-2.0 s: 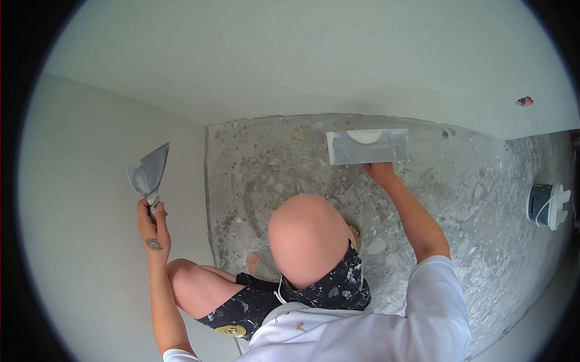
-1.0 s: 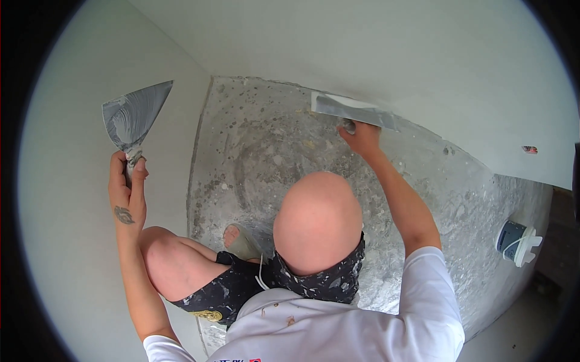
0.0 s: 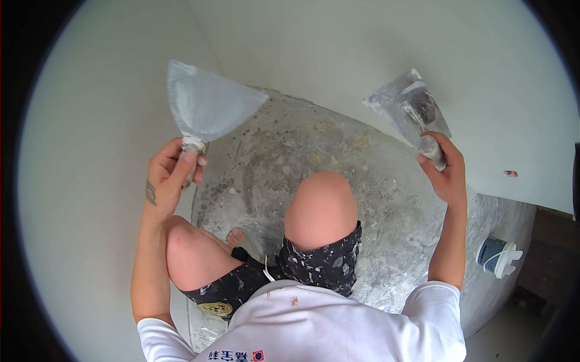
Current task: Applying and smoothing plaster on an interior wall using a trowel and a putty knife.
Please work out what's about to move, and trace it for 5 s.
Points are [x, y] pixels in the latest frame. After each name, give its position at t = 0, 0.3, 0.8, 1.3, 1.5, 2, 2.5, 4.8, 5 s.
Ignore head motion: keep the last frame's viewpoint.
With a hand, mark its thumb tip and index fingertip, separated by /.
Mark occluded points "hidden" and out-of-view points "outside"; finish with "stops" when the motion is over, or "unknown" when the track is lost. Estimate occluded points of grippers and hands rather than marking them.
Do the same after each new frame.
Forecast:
wide metal putty knife: [204, 110] [330, 187] [356, 148] [299, 78] [293, 78] [258, 95] [199, 69] [203, 57] [240, 58]
rectangular steel plastering trowel: [412, 110] [457, 140] [396, 156] [393, 140] [386, 152] [395, 155] [341, 119] [350, 96] [379, 109]
left hand: [193, 151]/[202, 146] [285, 203]/[288, 207] [301, 179]/[308, 200] [268, 118]/[281, 132] [272, 128]/[272, 128] [231, 130]/[225, 120] [191, 109]/[191, 114] [190, 100]/[205, 104] [219, 99]/[231, 106]
right hand: [415, 160]/[423, 141] [446, 144]/[436, 138] [397, 154]/[406, 151] [437, 170]/[410, 178] [377, 217]/[373, 184] [375, 164]/[381, 150] [329, 130]/[337, 120] [344, 123]/[350, 110] [373, 127]/[379, 120]

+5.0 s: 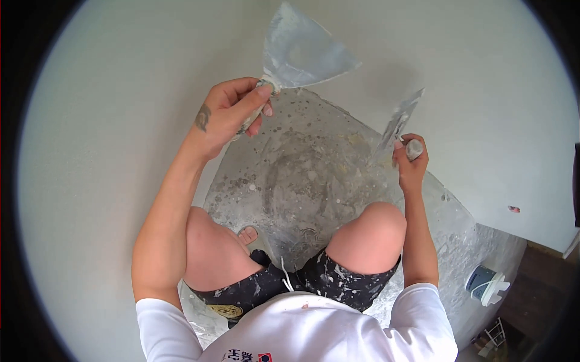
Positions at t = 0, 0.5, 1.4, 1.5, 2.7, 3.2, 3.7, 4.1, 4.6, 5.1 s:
wide metal putty knife: [297, 56] [398, 144] [303, 52] [297, 44] [313, 56] [324, 95] [310, 104] [317, 77] [359, 115] [364, 125]
rectangular steel plastering trowel: [399, 127] [502, 124] [418, 147] [410, 140] [376, 123] [401, 167] [455, 175] [366, 109] [447, 160] [423, 177]
left hand: [272, 88]/[278, 98] [362, 154]/[354, 164] [277, 94]/[270, 84] [272, 89]/[264, 80] [293, 86]/[292, 94] [316, 106]/[313, 120] [294, 112]/[289, 125] [308, 95]/[304, 109] [331, 118]/[327, 130] [346, 122]/[339, 137]
right hand: [392, 142]/[398, 136] [463, 123]/[460, 111] [395, 168]/[401, 149] [387, 162]/[393, 144] [384, 136]/[392, 133] [407, 164]/[408, 166] [449, 178]/[451, 177] [359, 120]/[366, 118] [418, 144]/[417, 145] [425, 189]/[427, 189]

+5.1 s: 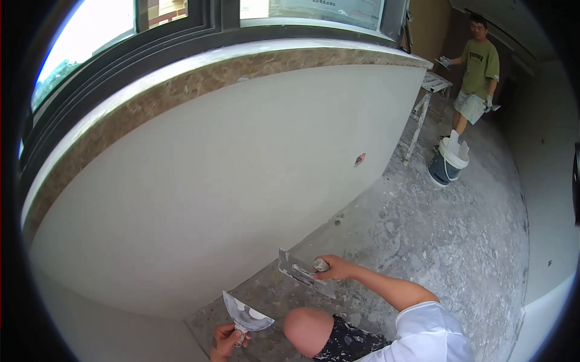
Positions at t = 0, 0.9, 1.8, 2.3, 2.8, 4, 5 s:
wide metal putty knife: [245, 317] [416, 298] [444, 199] [447, 167] [468, 154] [451, 218] [442, 100]
rectangular steel plastering trowel: [305, 273] outside [526, 243] [518, 230] [503, 168] [462, 93] [507, 182]
left hand: [237, 332]/[247, 334] [414, 328]/[416, 343] [455, 209]/[451, 225] [459, 172]/[461, 185] [480, 160]/[484, 167] [472, 227]/[475, 235] [458, 111]/[458, 117]
right hand: [315, 278]/[317, 272] outside [529, 248]/[529, 248] [524, 234]/[526, 234] [503, 168]/[504, 169] [467, 90]/[452, 90] [506, 176]/[504, 180]

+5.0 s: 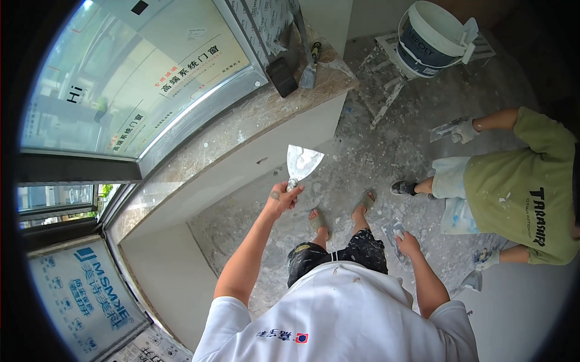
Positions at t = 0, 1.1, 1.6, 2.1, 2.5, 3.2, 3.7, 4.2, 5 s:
wide metal putty knife: [301, 165] [283, 206] [292, 205] [293, 217] [297, 217] [311, 213] [324, 201] [353, 177] [422, 24]
rectangular steel plastering trowel: [397, 241] [401, 243] [397, 258] [387, 273] [392, 266] [402, 273] hidden hidden hidden
left hand: [302, 188]/[296, 194] [296, 214]/[291, 218] [292, 221]/[287, 224] [291, 233]/[284, 237] [296, 236]/[287, 238] [307, 230]/[298, 231] [321, 218]/[312, 219] [349, 194]/[339, 195] [426, 39]/[419, 41]
right hand: [396, 237]/[403, 235] [398, 244]/[399, 251] [395, 254]/[397, 261] [389, 272]/[389, 279] [393, 267]/[396, 272] [416, 261]/[417, 264] [454, 206]/[457, 193] [471, 213]/[476, 204] [501, 213]/[503, 206]

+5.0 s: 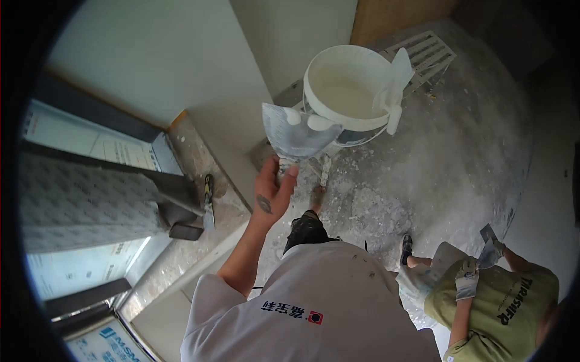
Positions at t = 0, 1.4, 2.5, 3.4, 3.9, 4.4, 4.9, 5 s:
wide metal putty knife: [295, 136] [349, 87] [424, 138] [336, 196] [347, 240] [338, 297] [299, 323] [296, 328]
rectangular steel plastering trowel: hidden [404, 245] [402, 124] [406, 161] [375, 185] [327, 238] [252, 303] [248, 313]
left hand: [296, 169]/[293, 166] [332, 72]/[323, 72] [385, 152]/[397, 136] [345, 228]/[340, 224] [356, 262]/[363, 261] [348, 297]/[353, 292] [311, 322]/[315, 322] [308, 326]/[313, 327]
right hand: [462, 269]/[466, 261] [400, 250]/[407, 256] [402, 132]/[391, 137] [400, 163]/[399, 178] [374, 191]/[378, 202] [323, 243]/[335, 247] [249, 304]/[252, 312] [245, 312]/[247, 321]

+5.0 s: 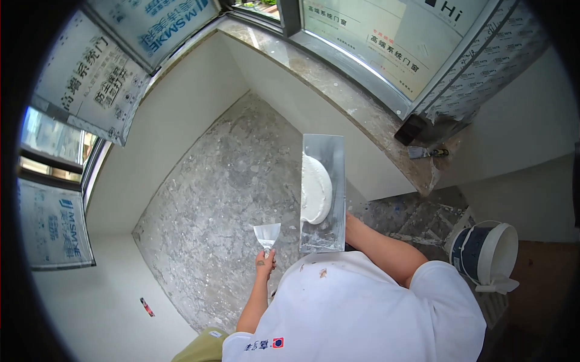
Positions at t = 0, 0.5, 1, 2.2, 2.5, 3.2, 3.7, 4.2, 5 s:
wide metal putty knife: [266, 236] hidden hidden [251, 104] [231, 98] [191, 103] [218, 95] [255, 105] [242, 93]
rectangular steel plastering trowel: [323, 194] [212, 115] [231, 103] [320, 144] [316, 135] [260, 87] [255, 97] [256, 116] [319, 136]
left hand: [274, 249]/[272, 254] [209, 197]/[206, 196] [190, 144]/[191, 140] [242, 113]/[243, 113] [226, 108]/[226, 106] [201, 108]/[198, 109] [213, 100]/[216, 100] [244, 106]/[245, 109] [236, 98]/[237, 95]
right hand: [323, 190]/[309, 193] [229, 109]/[218, 108] [232, 104]/[227, 98] [314, 146]/[320, 145] [311, 137]/[314, 138] [254, 89]/[258, 91] [252, 100]/[256, 99] [256, 113]/[259, 113] [315, 137]/[317, 139]

